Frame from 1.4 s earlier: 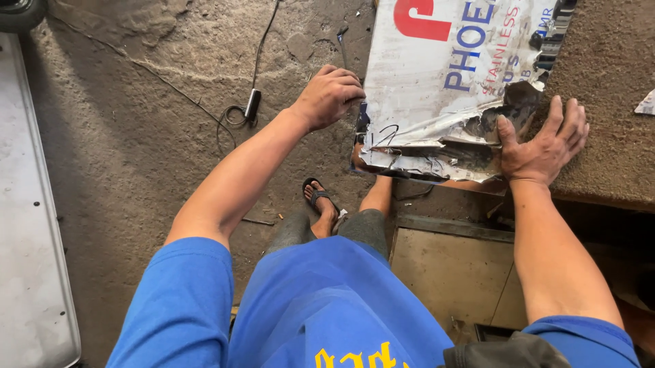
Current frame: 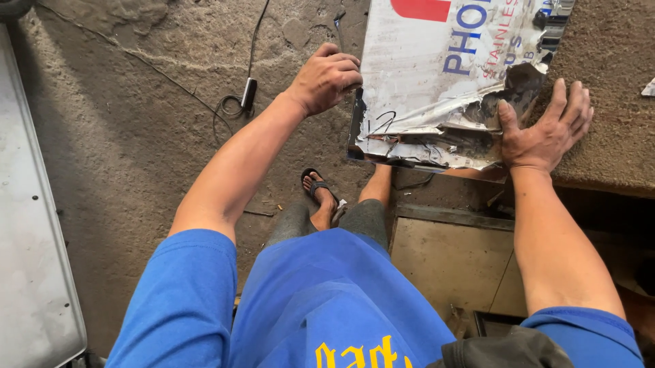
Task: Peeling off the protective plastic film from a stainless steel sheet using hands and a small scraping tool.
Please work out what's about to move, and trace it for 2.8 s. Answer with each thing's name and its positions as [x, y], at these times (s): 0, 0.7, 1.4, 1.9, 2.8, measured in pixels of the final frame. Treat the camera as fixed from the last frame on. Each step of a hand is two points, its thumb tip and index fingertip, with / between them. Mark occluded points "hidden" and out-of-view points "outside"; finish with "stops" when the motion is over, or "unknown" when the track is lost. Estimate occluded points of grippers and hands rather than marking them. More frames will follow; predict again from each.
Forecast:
left hand: [358, 85]/[360, 84] [357, 84]/[343, 92] [365, 95]/[349, 88] [358, 91]/[358, 81] [353, 80]/[355, 81]

